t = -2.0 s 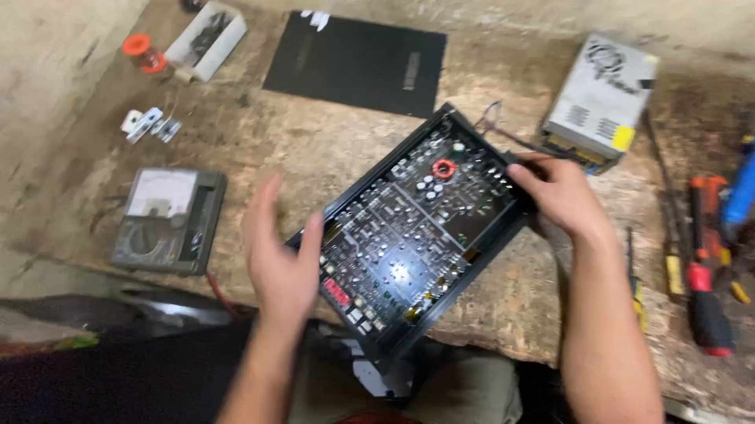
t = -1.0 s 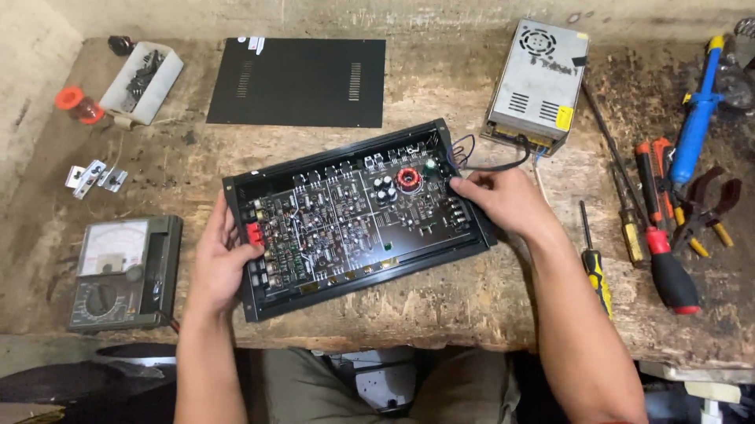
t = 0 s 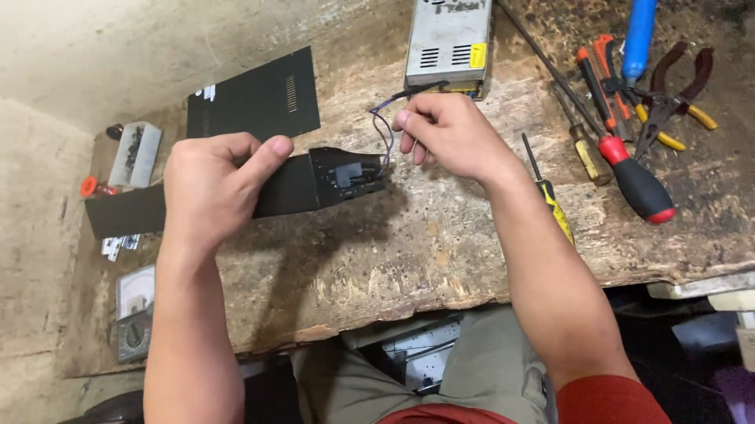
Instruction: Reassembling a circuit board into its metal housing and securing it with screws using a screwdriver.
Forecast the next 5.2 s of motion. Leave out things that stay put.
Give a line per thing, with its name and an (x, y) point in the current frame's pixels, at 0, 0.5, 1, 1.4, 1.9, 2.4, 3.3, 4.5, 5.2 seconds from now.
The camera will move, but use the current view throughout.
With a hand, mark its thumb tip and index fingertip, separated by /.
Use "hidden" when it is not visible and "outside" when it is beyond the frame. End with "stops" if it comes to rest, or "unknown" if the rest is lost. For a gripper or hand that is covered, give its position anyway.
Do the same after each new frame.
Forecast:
black amplifier housing with circuit board: (254, 192) (242, 199) (274, 247) (278, 241) (291, 246) (301, 232) (332, 225) (328, 226) (335, 224)
screwdriver with translucent amber handle: (584, 147) (584, 147) (584, 147) (583, 147) hidden hidden (295, 195) (321, 183) (328, 178)
yellow and black screwdriver: (553, 206) (553, 206) (535, 181) (538, 197) (541, 216) stops
black cable with red and blue wire ends: (380, 111) (375, 118) (416, 167) stops
left hand: (280, 140)/(267, 176) (300, 146)/(279, 182) (372, 291)/(348, 285) (356, 293)/(346, 273) (202, 266)/(177, 240) (227, 258)/(200, 228) (249, 234)/(234, 209) (241, 231)/(230, 205) (240, 229)/(230, 203)
right hand: (402, 116)/(399, 139) (402, 120)/(396, 142) (485, 231)/(495, 197) (577, 160)/(607, 148) unknown

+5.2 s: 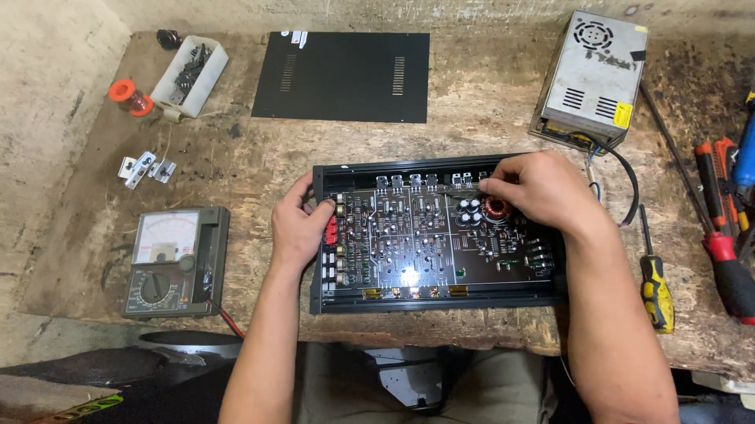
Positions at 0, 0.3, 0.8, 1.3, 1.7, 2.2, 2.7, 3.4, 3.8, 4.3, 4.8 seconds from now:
screwdriver with translucent amber handle: (465, 186) (466, 187) (495, 182) (490, 184) (519, 183) (544, 191) (455, 286) (452, 282) (436, 290) (475, 291) (493, 289)
right hand: (485, 188)/(491, 192) (484, 185)/(490, 189) (509, 178)/(527, 190) (508, 183)/(519, 182) (532, 182)/(554, 190) (556, 195)/(564, 192) (464, 283)/(458, 267) (463, 278)/(458, 264) (442, 283)/(441, 274) (479, 287)/(480, 276) (502, 289)/(499, 274)

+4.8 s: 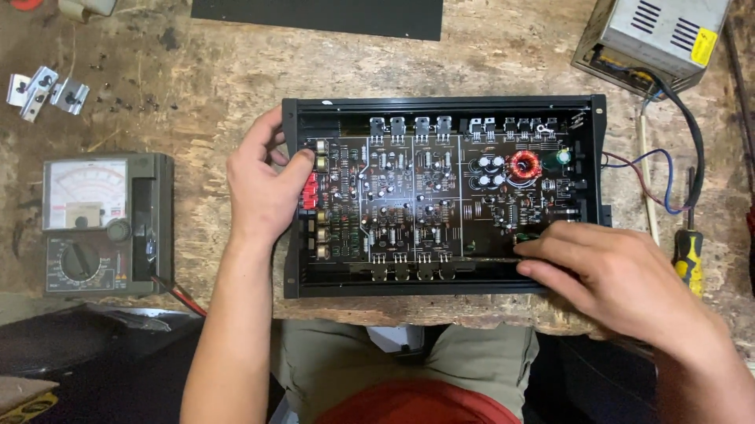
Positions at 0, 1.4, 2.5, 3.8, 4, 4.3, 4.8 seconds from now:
black amplifier housing with circuit board: (445, 197) (443, 199) (446, 198) (453, 202) (453, 200) (441, 187) (419, 192)
screwdriver with translucent amber handle: (501, 260) (670, 232) stops
left hand: (305, 152)/(294, 107) (318, 155)/(306, 118) (301, 140)/(296, 116) (290, 266)/(282, 236) (285, 279)/(269, 253) (345, 311)/(345, 291) (352, 315)/(338, 290)
right hand: (524, 275)/(520, 254) (586, 231)/(607, 190) (518, 196)/(510, 168) (548, 280)/(538, 259) (435, 279)/(410, 260) (307, 255)/(259, 248) (282, 231)/(281, 233)

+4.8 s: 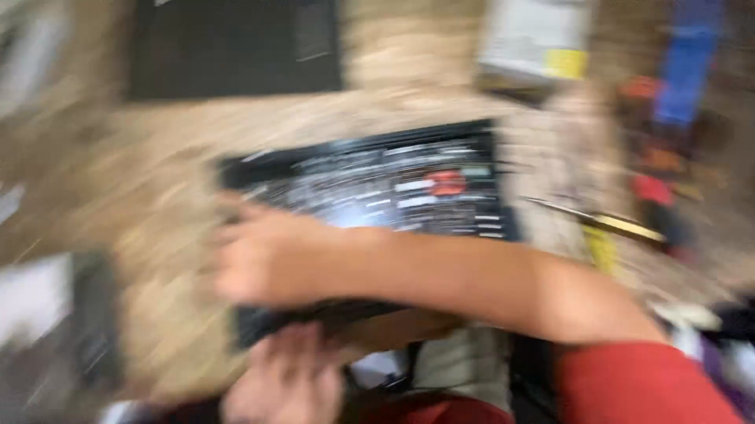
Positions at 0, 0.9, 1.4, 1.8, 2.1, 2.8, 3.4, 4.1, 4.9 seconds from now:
black amplifier housing with circuit board: (368, 224) (396, 206) (388, 202) (376, 206) (358, 199) (338, 197) (340, 196) (344, 199) (353, 199)
orange and black utility knife: (643, 118) (656, 106) (728, 79) (422, 242) (350, 275) (347, 276) (351, 276) (350, 275) (357, 273)
left hand: (331, 354)/(312, 332) (356, 298)/(335, 297) (298, 327)/(275, 311) (265, 307)/(239, 273) (259, 304)/(237, 269) (253, 304)/(236, 267) (250, 301)/(231, 265) (248, 302)/(234, 268) (259, 304)/(242, 269)
right hand: (242, 289)/(242, 291) (689, 157)/(653, 129) outside/(730, 50) (410, 274)/(413, 243) (358, 299)/(330, 261) (356, 296)/(328, 257) (356, 302)/(335, 258) (352, 305)/(330, 260) (358, 302)/(335, 259)

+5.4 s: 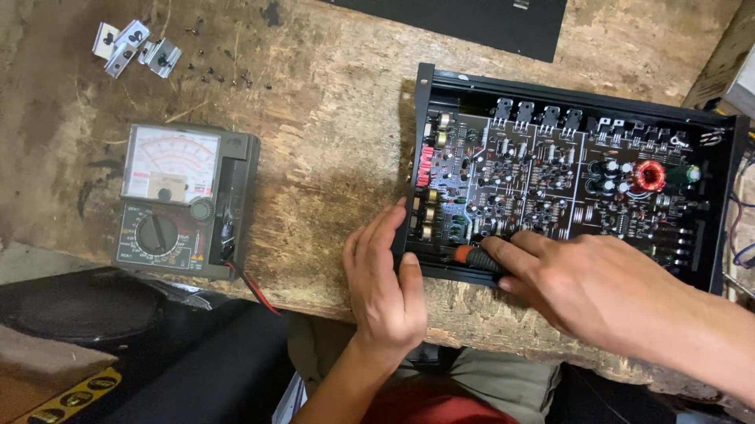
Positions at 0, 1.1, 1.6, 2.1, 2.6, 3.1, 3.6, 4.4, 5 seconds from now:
black amplifier housing with circuit board: (571, 188) (569, 190) (564, 188) (542, 190) (539, 190) (547, 189) (568, 194) (565, 198) (558, 196)
orange and black utility knife: (485, 259) (478, 254) (614, 262) (732, 300) outside hidden hidden outside outside
left hand: (407, 256)/(400, 214) (408, 256)/(400, 215) (410, 256)/(392, 221) (415, 255)/(379, 220) (404, 249)/(387, 219) (435, 279)/(406, 249) (483, 320)/(484, 291) (489, 320)/(487, 290) (514, 302)/(485, 252)
right hand: (495, 289)/(480, 235) (490, 283)/(470, 234) (629, 298)/(614, 240) (750, 318)/(740, 258) outside (689, 270)/(728, 251) (410, 243)/(396, 230) (682, 221)/(711, 175) (724, 213)/(738, 188)

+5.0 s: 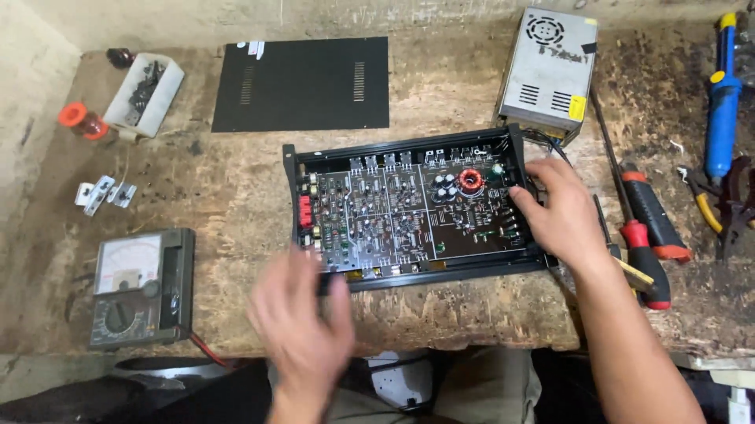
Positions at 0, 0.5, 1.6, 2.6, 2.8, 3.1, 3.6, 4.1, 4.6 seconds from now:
screwdriver with translucent amber handle: (628, 270) (628, 270) (628, 270) (561, 186) (449, 169) (441, 181) (430, 175) (427, 173) (422, 166)
long screwdriver with red and black handle: (646, 265) (646, 265) (669, 254) stops
left hand: (342, 281)/(313, 252) (305, 240)/(299, 222) (303, 242)/(295, 222) (301, 164)/(287, 139) (345, 156)/(344, 143) (353, 166)/(349, 154) (353, 164)/(349, 151) (346, 164)/(347, 155) (346, 160)/(347, 150)
right hand: (516, 190)/(523, 171) (519, 194)/(524, 177) (668, 254)/(667, 228) (570, 197)/(571, 169) (452, 175)/(443, 165) (447, 179)/(448, 178) (426, 183)/(436, 178) (431, 177)/(429, 168) (425, 173)/(431, 163)

